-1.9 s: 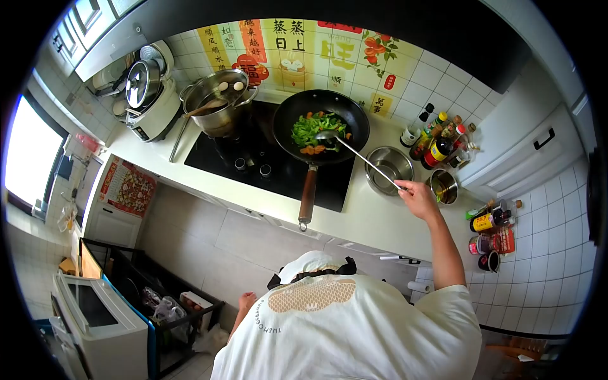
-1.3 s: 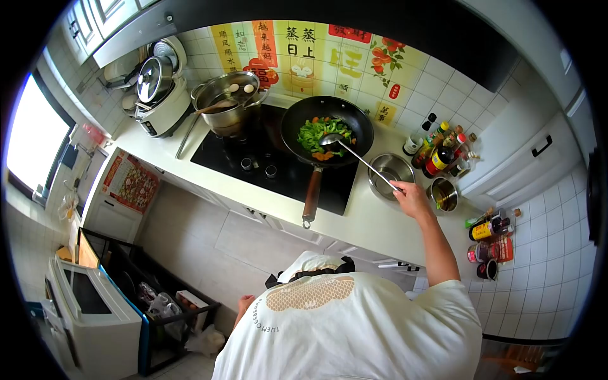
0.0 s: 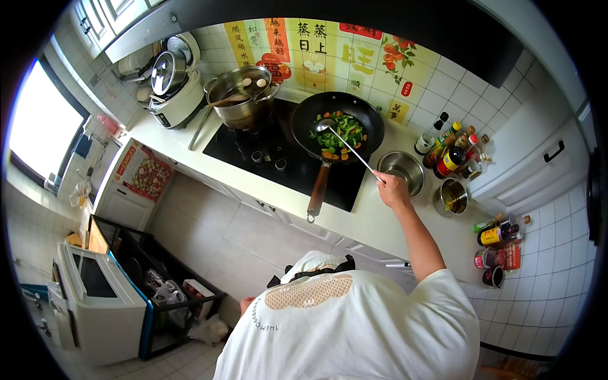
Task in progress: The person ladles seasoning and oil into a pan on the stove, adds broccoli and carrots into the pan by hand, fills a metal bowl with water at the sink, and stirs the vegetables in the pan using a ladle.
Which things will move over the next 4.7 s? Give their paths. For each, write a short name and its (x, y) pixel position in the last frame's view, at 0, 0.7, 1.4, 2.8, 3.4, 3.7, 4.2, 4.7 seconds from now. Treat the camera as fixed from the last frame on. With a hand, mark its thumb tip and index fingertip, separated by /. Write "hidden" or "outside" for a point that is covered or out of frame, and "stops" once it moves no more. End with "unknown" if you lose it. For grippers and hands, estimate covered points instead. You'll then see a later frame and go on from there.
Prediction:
long-handled metal ladle: (352, 150) (359, 139) (373, 155) (369, 155) (368, 153) (367, 161) (367, 158) (366, 164)
right hand: (379, 181)/(375, 171) (380, 173)/(380, 164) (393, 192)/(391, 184) (396, 190)/(394, 180) (401, 197)/(399, 186) (401, 201)/(398, 190) (399, 197)/(397, 186) (404, 200)/(401, 189)

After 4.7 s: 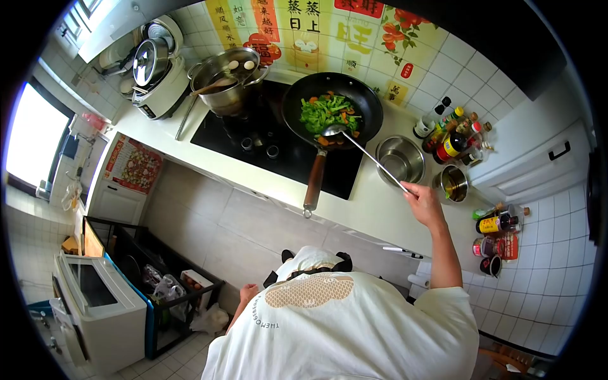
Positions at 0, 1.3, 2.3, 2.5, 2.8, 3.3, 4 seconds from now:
long-handled metal ladle: (367, 154) (358, 127) (343, 131) (348, 134) (346, 137) (356, 144) (371, 145)
right hand: (408, 194)/(404, 182) (379, 161)/(380, 152) (369, 165)/(368, 156) (373, 169)/(370, 160) (383, 176)/(382, 165) (398, 190)/(394, 178) (400, 185)/(397, 174)

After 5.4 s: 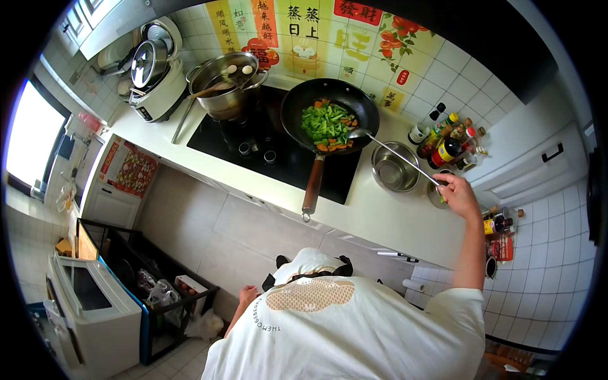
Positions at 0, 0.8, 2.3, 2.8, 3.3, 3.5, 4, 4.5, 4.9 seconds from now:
long-handled metal ladle: (398, 155) (369, 154) (357, 148) stops
right hand: (441, 188)/(436, 178) (413, 183)/(405, 176) (372, 213)/(369, 216) (358, 227)/(356, 227) (362, 236)/(360, 236) (356, 235)/(355, 235) (349, 233)/(349, 234) (351, 234)/(355, 243) (347, 237)/(352, 245)

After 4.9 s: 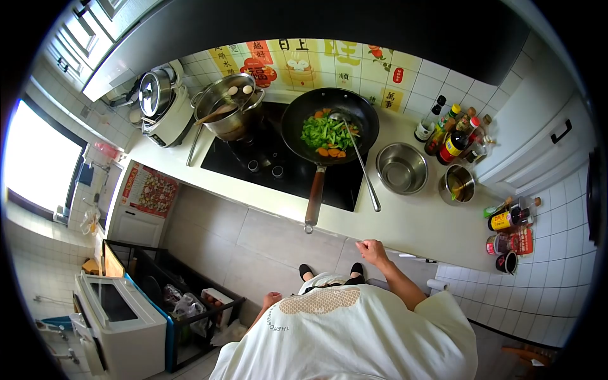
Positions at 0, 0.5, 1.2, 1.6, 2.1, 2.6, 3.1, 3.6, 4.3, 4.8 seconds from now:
right hand: (357, 244)/(363, 252) (352, 249)/(359, 256) (348, 250)/(356, 256) stops

